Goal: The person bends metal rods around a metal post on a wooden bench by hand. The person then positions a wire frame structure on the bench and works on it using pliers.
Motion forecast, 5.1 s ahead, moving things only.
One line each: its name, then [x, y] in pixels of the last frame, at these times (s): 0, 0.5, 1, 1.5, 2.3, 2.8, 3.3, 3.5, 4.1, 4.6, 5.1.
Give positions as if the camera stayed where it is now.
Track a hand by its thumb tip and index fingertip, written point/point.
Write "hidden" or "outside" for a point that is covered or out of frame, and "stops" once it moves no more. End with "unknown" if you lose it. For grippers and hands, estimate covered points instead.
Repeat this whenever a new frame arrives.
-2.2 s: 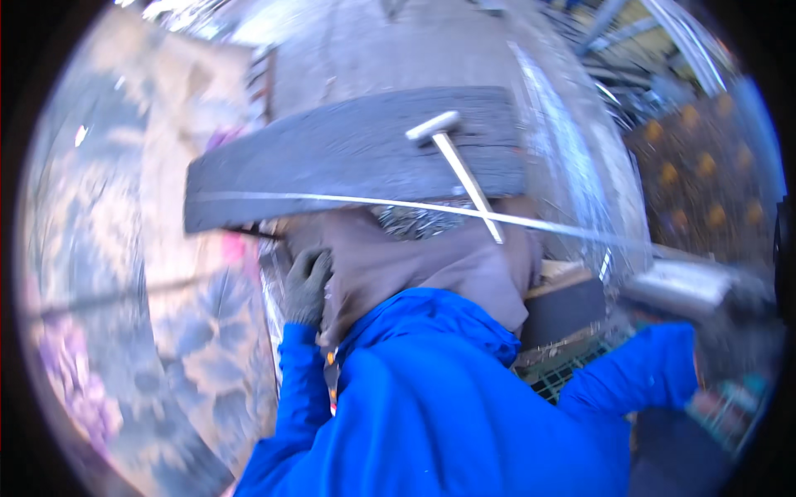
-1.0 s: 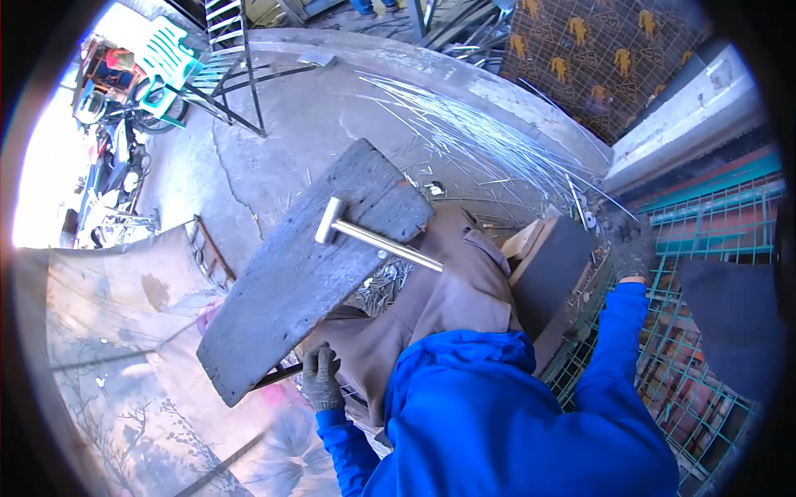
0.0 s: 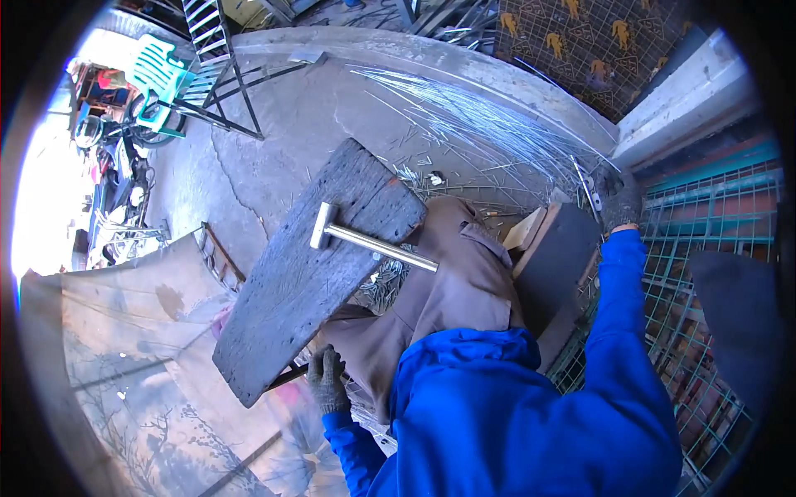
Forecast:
long straight metal rod: [557, 122] [555, 119] [543, 133] hidden hidden hidden hidden hidden hidden hidden hidden
bunch of bent wire mesh strips: hidden hidden hidden hidden [475, 200] [475, 200] [475, 200] [475, 200] [470, 197] [470, 195] [466, 112]
left hand: [328, 354]/[329, 347] [331, 356]/[332, 349] [334, 353]/[333, 346] [334, 357]/[333, 349] [392, 215]/[383, 193] [427, 186]/[425, 179] [429, 179]/[423, 181] stops
right hand: [624, 168]/[615, 165] [630, 165]/[622, 163] [620, 175]/[611, 172] [619, 143]/[613, 142] [574, 186]/[577, 188] [559, 190]/[564, 189] [491, 202]/[495, 197] [515, 180]/[521, 178] [508, 183]/[511, 173] [512, 197]/[516, 188] [520, 138]/[525, 133]

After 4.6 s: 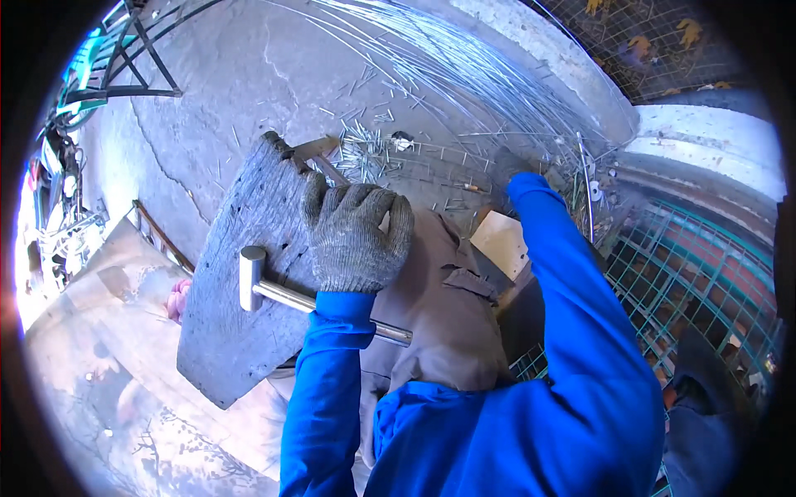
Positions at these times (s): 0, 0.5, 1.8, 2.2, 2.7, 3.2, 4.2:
bunch of bent wire mesh strips: [442, 162] [454, 65] hidden [180, 414] [187, 376] [186, 370] [215, 360]
left hand: [400, 204]/[392, 201] [403, 202]/[391, 199] [197, 461]/[190, 394] [161, 412]/[152, 384] [160, 393]/[151, 378] [204, 377]/[191, 351] [223, 347]/[216, 332]
right hand: [495, 168]/[500, 155] [525, 110]/[530, 101] outside [300, 417]/[262, 376] [319, 393]/[308, 373] [326, 377]/[319, 355] [340, 350]/[338, 330]

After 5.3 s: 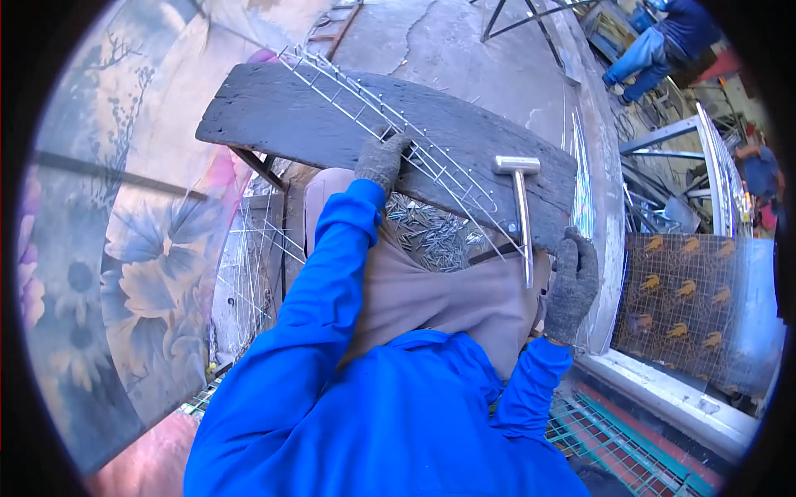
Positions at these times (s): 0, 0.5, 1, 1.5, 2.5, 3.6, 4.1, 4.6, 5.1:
bunch of bent wire mesh strips: [388, 127] [399, 134] [407, 121] [408, 119] [404, 109] [398, 119] [395, 116] [403, 123] [397, 127]
left hand: [405, 140]/[402, 137] [411, 137]/[407, 134] [422, 137]/[418, 124] [423, 149]/[433, 123] [412, 133]/[421, 118] [415, 137]/[416, 110] [392, 114]/[413, 104] [385, 113]/[413, 104] [392, 127]/[397, 99]
right hand: [570, 245]/[573, 234] [502, 249]/[513, 231] [515, 247]/[518, 235] [507, 257]/[506, 241] [510, 266]/[506, 254] [538, 266]/[537, 256] [540, 268]/[537, 259] [543, 275]/[527, 263] [515, 292]/[490, 280]

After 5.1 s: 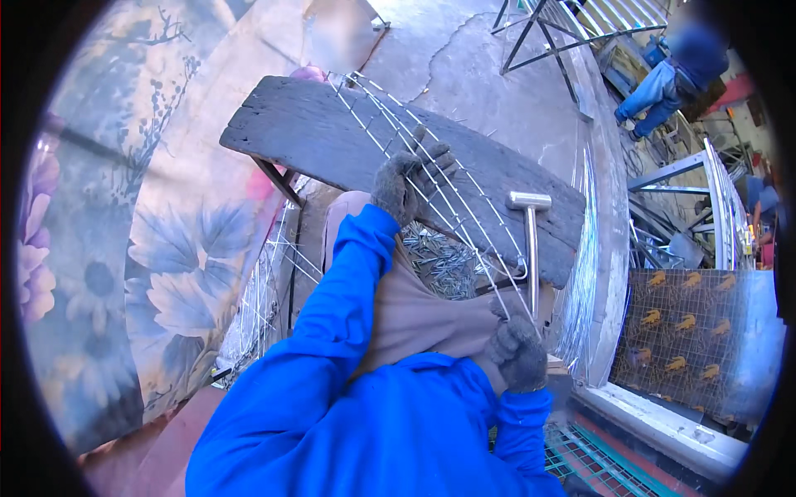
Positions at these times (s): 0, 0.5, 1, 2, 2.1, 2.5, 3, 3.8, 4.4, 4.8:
bunch of bent wire mesh strips: [423, 162] [413, 167] [412, 171] [398, 154] [403, 152] [425, 158] [439, 164] [416, 157] [396, 153] [292, 37]
single wire with short cross stubs: hidden hidden hidden hidden hidden hidden hidden [450, 161] [438, 164] [548, 173]
left hand: [417, 160]/[423, 133] [408, 153]/[415, 134] [401, 153]/[405, 135] [413, 156]/[399, 133] [414, 156]/[402, 133] [426, 166]/[432, 137] [438, 174]/[434, 146] [443, 181]/[442, 149] [393, 137]/[406, 131] [247, 11]/outside
right hand: [520, 322]/[497, 309] [500, 341]/[483, 313] [517, 334]/[505, 318] [497, 266]/[503, 252] [511, 263]/[516, 251] [556, 251]/[561, 241] [569, 254]/[580, 239] [583, 275]/[590, 277] [602, 294]/[594, 302] [569, 318]/[561, 318]

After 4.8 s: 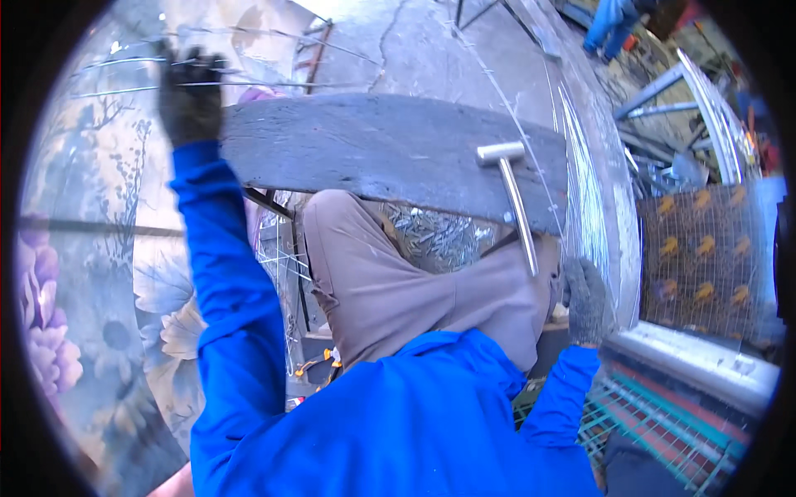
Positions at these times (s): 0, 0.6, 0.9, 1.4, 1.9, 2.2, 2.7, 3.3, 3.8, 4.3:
bunch of bent wire mesh strips: [218, 68] [287, 116] [283, 119] [276, 126] [266, 134] stops
single wire with short cross stubs: [514, 118] [493, 163] [493, 172] [483, 160] [481, 159] [479, 164] [418, 149] [461, 195] [461, 201] [479, 211]
orange and black handled pliers: [326, 360] [326, 360] [326, 360] [326, 360] [326, 360] [325, 350] [284, 182] [380, 156] [366, 155] [400, 185]
left hand: [166, 64]/[169, 42] [265, 146]/[259, 135] [265, 150]/[250, 130] [267, 196]/[250, 165] [345, 381]/[327, 348] [323, 371]/[318, 347] [304, 200]/[310, 182] [395, 156]/[412, 150] [389, 152]/[403, 154] [416, 186]/[421, 187]
right hand: [575, 264]/[568, 266] [543, 275]/[545, 269] [532, 278]/[537, 262] [539, 267]/[537, 260] [537, 272]/[536, 266] [533, 275]/[531, 272] [542, 292]/[534, 292] [561, 299]/[560, 298] [549, 281]/[556, 281] [551, 237]/[549, 226]

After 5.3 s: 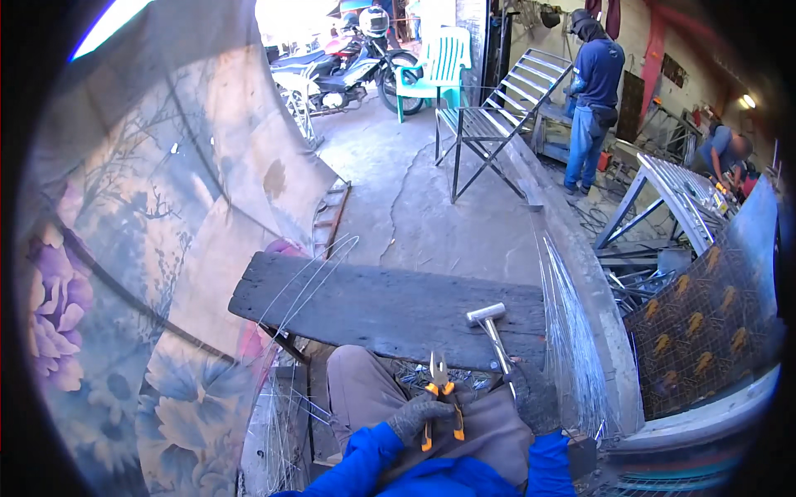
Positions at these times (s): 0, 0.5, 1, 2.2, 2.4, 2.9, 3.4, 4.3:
single wire with short cross stubs: [495, 352] [479, 352] [462, 353] hidden hidden hidden hidden hidden
orange and black handled pliers: [440, 391] [420, 403] [435, 404] [439, 405] [435, 402] [428, 402] stops
left hand: [451, 410]/[461, 390] [432, 414]/[440, 408] [443, 413]/[452, 400] [448, 423]/[458, 408] [444, 418]/[455, 401] [437, 416]/[447, 399] [440, 417]/[444, 408] [439, 419]/[449, 400]
right hand: [517, 374]/[514, 363] [500, 377]/[496, 362] [491, 383]/[486, 372] [495, 369]/[495, 377] [489, 372]/[489, 377] [493, 379]/[488, 375] [488, 378]/[488, 379] [487, 373]/[487, 381]

